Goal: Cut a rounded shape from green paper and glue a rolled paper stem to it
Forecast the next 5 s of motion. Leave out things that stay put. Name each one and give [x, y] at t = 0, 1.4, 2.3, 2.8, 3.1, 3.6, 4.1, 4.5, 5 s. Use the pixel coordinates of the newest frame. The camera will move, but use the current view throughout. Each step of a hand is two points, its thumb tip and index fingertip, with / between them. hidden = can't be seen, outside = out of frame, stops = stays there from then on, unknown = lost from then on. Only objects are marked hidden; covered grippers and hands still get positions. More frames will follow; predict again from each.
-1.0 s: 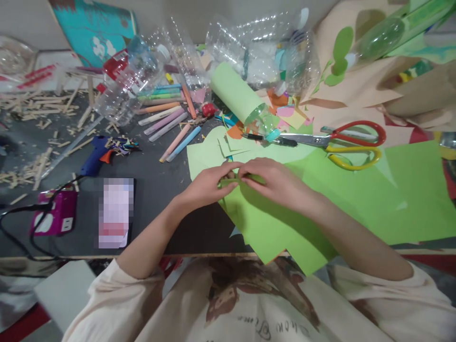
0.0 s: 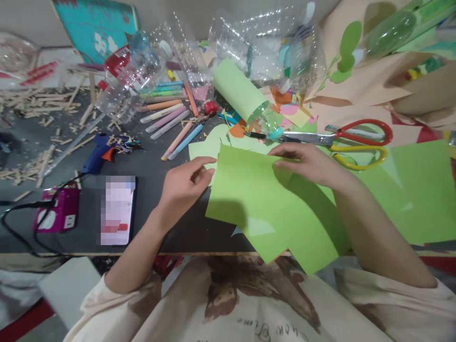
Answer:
bright green paper piece: [248, 186] [251, 194] stops
left hand: [213, 170]/[218, 163] [241, 193]/[250, 174] [247, 203]/[253, 180] [249, 206]/[253, 182] [249, 207]/[254, 183] [248, 207]/[253, 186] [249, 208]/[254, 188] stops
right hand: [272, 163]/[266, 160] [261, 160]/[253, 165] [262, 180]/[254, 176] [262, 180]/[254, 178] [262, 181]/[252, 176] [254, 197]/[246, 185] [256, 199]/[249, 191] stops

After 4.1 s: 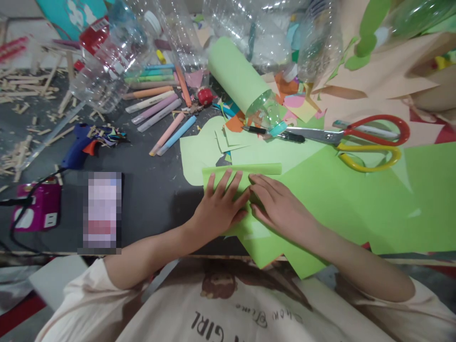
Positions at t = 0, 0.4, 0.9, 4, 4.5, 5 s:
bright green paper piece: [248, 196] [248, 196] [248, 196] [265, 198] stops
pale green rounded paper template: [199, 151] [199, 151] [199, 151] [205, 161] stops
left hand: [244, 208]/[250, 187] [245, 208]/[250, 188] [245, 209]/[249, 189] [227, 188]/[233, 170] [226, 186]/[233, 169] [222, 181]/[230, 166]

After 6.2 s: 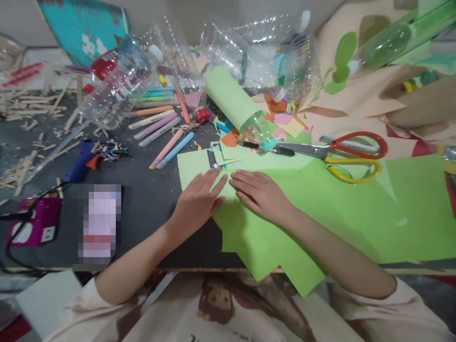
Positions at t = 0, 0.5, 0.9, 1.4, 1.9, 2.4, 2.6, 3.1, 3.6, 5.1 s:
black pen: [269, 148] [262, 147] [266, 150] [248, 175] [264, 184] [253, 188] [254, 189] [261, 194] [260, 180] [246, 183]
plastic bottle wrapped in green paper: [236, 103] [244, 97] stops
left hand: [218, 194]/[226, 176] [221, 196]/[224, 177] [225, 197]/[225, 178] [224, 196]/[227, 176] [226, 197]/[227, 176] [224, 197]/[226, 178] stops
right hand: [236, 192]/[225, 184] [265, 161]/[258, 147] [272, 157]/[264, 148] [247, 177]/[232, 174] [246, 191]/[244, 180] [239, 197]/[234, 191] [243, 191]/[240, 187] [245, 207]/[245, 188] [247, 186]/[240, 175] [233, 194]/[229, 181]

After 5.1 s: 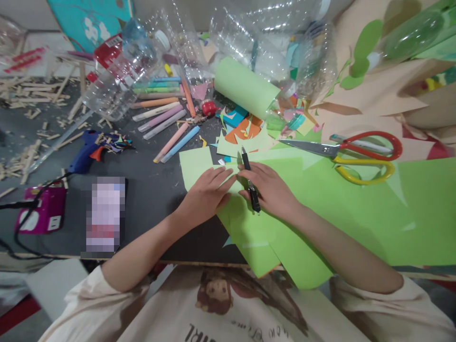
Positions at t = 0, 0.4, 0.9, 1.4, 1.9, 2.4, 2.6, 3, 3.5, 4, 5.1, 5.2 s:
black pen: [251, 181] [250, 182] [249, 182] [250, 181] [271, 183] [288, 196] [269, 205] [269, 207] [269, 205] [269, 206] [257, 133] [265, 135]
pale green rounded paper template: [206, 174] [206, 175] [206, 175] [206, 175] [206, 175] [206, 175] [206, 175] [206, 175] [206, 175] [206, 175] [187, 185] [187, 185]
left hand: [225, 192]/[237, 177] [224, 192]/[238, 177] [224, 192]/[237, 176] [226, 193]/[236, 176] [227, 193]/[236, 178] [222, 186]/[235, 177] [226, 186]/[236, 177] [227, 188]/[236, 177] [227, 188]/[236, 177] [227, 188]/[236, 177] [211, 174]/[198, 192] [212, 179]/[199, 194]
right hand: [237, 190]/[233, 177] [237, 190]/[232, 176] [237, 190]/[231, 175] [236, 191]/[231, 174] [254, 187]/[246, 178] [253, 184]/[252, 187] [238, 201]/[240, 201] [240, 203]/[240, 206] [241, 203]/[239, 205] [241, 202]/[240, 206] [258, 171]/[253, 160] [257, 171]/[252, 159]

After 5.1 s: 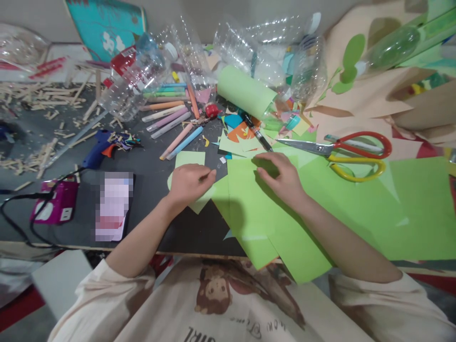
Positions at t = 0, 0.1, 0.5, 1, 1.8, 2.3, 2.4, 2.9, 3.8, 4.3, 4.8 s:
bright green paper piece: [260, 198] [260, 198] [261, 196] [257, 178] [255, 195] [246, 189] [247, 190] [257, 200] [255, 195] [252, 204] [250, 205]
left hand: [213, 170]/[200, 187] [213, 175]/[201, 189] [231, 190]/[230, 167] [233, 185]/[222, 194] [238, 180]/[225, 177] [229, 174]/[227, 178] [230, 177]/[229, 182] [236, 183]/[228, 190] [231, 172]/[228, 163] [232, 177]/[231, 167] [230, 176]/[230, 167]
right hand: [257, 168]/[252, 158] [256, 168]/[251, 157] [267, 162]/[259, 163] [261, 152]/[250, 149] [232, 178]/[227, 162] [228, 192]/[225, 158] [228, 192]/[224, 160] [241, 194]/[235, 165] [236, 169]/[238, 160] [236, 168]/[246, 162] [237, 163]/[246, 164]

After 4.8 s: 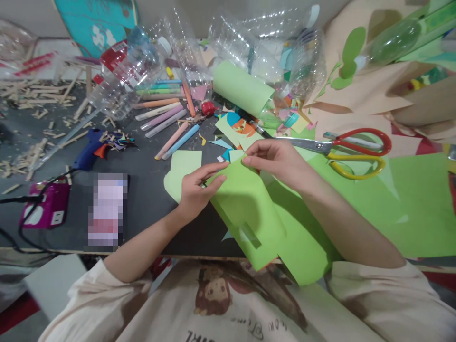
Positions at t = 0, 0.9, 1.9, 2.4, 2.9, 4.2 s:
bright green paper piece: [248, 207] [246, 208] [265, 217] [266, 228] [250, 211] [255, 192]
left hand: [227, 176]/[227, 166] [224, 173]/[227, 167] [242, 195]/[234, 186] [242, 189]/[226, 196] [220, 179]/[215, 187] [221, 171]/[217, 180]
right hand: [234, 162]/[244, 164] [234, 161]/[249, 164] [238, 179]/[245, 185] [233, 189]/[238, 195] [240, 186]/[245, 188] [273, 173]/[292, 185]

